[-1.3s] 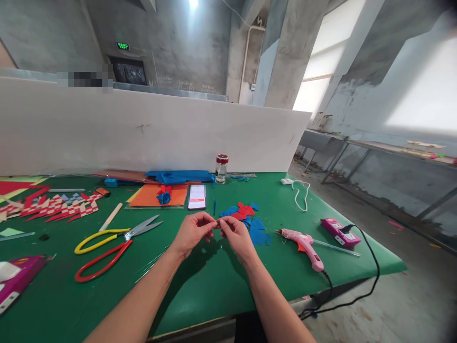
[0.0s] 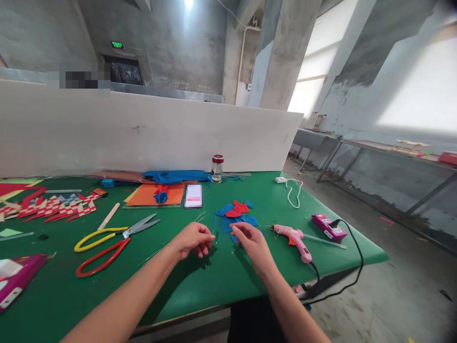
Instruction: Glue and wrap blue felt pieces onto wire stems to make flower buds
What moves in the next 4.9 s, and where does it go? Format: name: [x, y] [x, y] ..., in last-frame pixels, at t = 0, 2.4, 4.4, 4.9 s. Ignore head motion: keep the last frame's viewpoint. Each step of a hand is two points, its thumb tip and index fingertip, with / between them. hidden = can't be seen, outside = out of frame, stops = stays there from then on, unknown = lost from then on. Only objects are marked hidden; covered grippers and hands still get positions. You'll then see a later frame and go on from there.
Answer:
wire stem with blue felt tip: [214, 233] [247, 261] stops

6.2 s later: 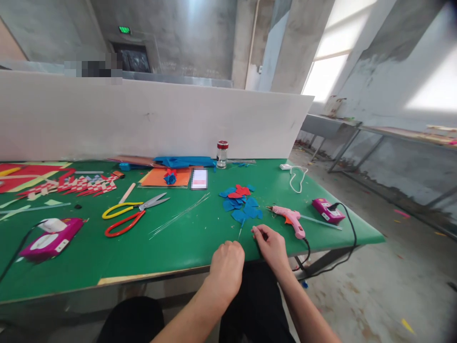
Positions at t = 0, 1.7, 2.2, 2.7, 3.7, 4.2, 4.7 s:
wire stem with blue felt tip: [240, 232] [205, 215] [211, 215] [213, 213] [217, 196] [217, 197] [213, 192]
left hand: [229, 257]/[237, 255] [208, 211]/[206, 215] [212, 216]/[212, 220] [216, 214]/[215, 218] [220, 194]/[216, 197] [220, 195]/[216, 199] [217, 190]/[212, 194]
right hand: [255, 227]/[252, 235] [253, 276]/[254, 287] unknown

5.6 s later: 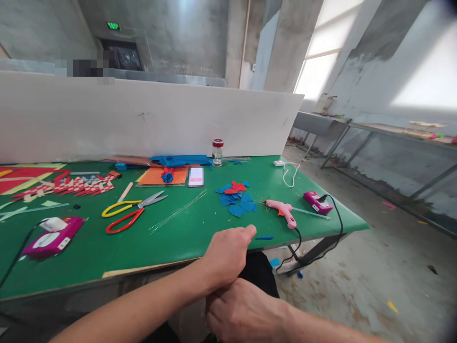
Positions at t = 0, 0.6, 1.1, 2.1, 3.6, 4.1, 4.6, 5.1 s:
wire stem with blue felt tip: [253, 238] [202, 202] [226, 228] [225, 234] [237, 246] [239, 247] [239, 251] [239, 251]
left hand: [245, 240]/[251, 247] [201, 207]/[200, 212] [235, 240]/[233, 248] [237, 250]/[231, 258] [246, 252]/[242, 272] [247, 268]/[245, 274] [248, 282]/[244, 280] [245, 279]/[245, 278]
right hand: [213, 315]/[215, 317] [231, 267]/[230, 266] [233, 284]/[234, 284] [235, 292]/[236, 293] [233, 308]/[236, 305] [234, 313]/[239, 313] [233, 307]/[239, 311] [235, 314]/[243, 318]

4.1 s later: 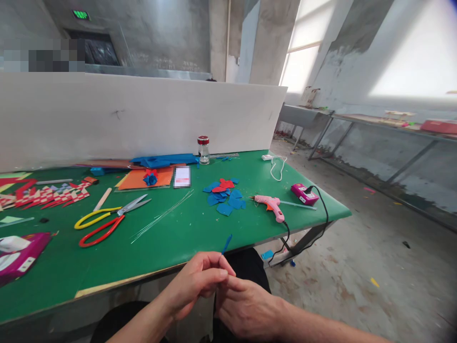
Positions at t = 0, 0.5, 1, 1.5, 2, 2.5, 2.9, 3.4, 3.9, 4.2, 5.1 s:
wire stem with blue felt tip: [224, 252] [224, 255] [224, 255] [226, 250] [225, 250] [223, 252] [222, 250] [206, 232] [189, 217] stops
left hand: [232, 274]/[231, 279] [234, 288]/[230, 285] [230, 285]/[231, 284] [238, 279]/[229, 279] [236, 278]/[227, 278] [232, 264]/[228, 276] [228, 253]/[228, 276] [207, 232]/[217, 242] [193, 218]/[199, 222] stops
right hand: [223, 318]/[229, 317] [223, 311]/[230, 315] [225, 319]/[233, 322] [221, 321]/[223, 318] [214, 327]/[221, 322] [223, 313]/[223, 304] [222, 310]/[225, 300] [216, 342]/[210, 332] [271, 233]/[274, 263] stops

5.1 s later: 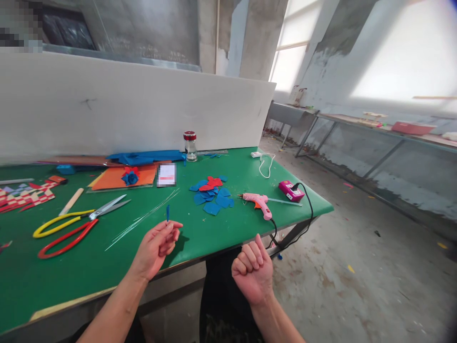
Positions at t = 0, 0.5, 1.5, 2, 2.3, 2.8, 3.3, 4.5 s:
wire stem with blue felt tip: [168, 221] [178, 238] [203, 268] [145, 244] [195, 270] [206, 280] [207, 279] [165, 210]
left hand: [176, 224]/[181, 227] [191, 245]/[191, 248] [220, 286]/[211, 300] [163, 245]/[159, 260] [206, 279]/[210, 284] [226, 307]/[214, 308] [224, 304]/[217, 309] [173, 210]/[177, 211]
right hand: [257, 236]/[258, 264] outside/[213, 340] outside outside outside outside outside [273, 227]/[271, 231]

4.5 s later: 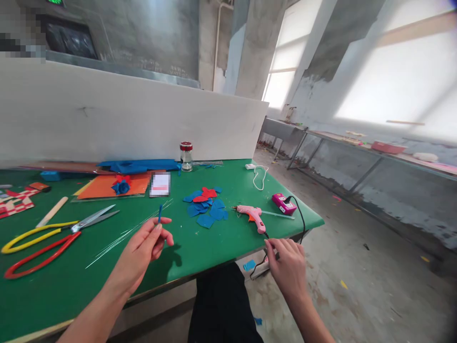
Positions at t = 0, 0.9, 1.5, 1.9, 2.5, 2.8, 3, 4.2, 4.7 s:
wire stem with blue felt tip: [159, 223] [163, 209] [168, 212] [167, 212] [166, 216] [166, 215] [166, 216] [158, 212] [158, 213]
pink hot glue gun: [253, 214] [252, 210] [251, 201] [250, 201] [245, 202] stops
left hand: [167, 223]/[171, 224] [169, 210]/[172, 215] [172, 213]/[175, 218] [171, 213]/[175, 218] [170, 217]/[177, 220] [172, 217]/[178, 222] [173, 216]/[175, 226] [165, 212]/[172, 214] [166, 213]/[172, 214]
right hand: [268, 241]/[266, 245] [257, 219]/[261, 224] [253, 207]/[257, 208] [249, 206]/[255, 211] [214, 215]/[213, 221] [217, 213]/[216, 217] [217, 214]/[215, 217] [180, 263]/[184, 266] [181, 265]/[185, 267]

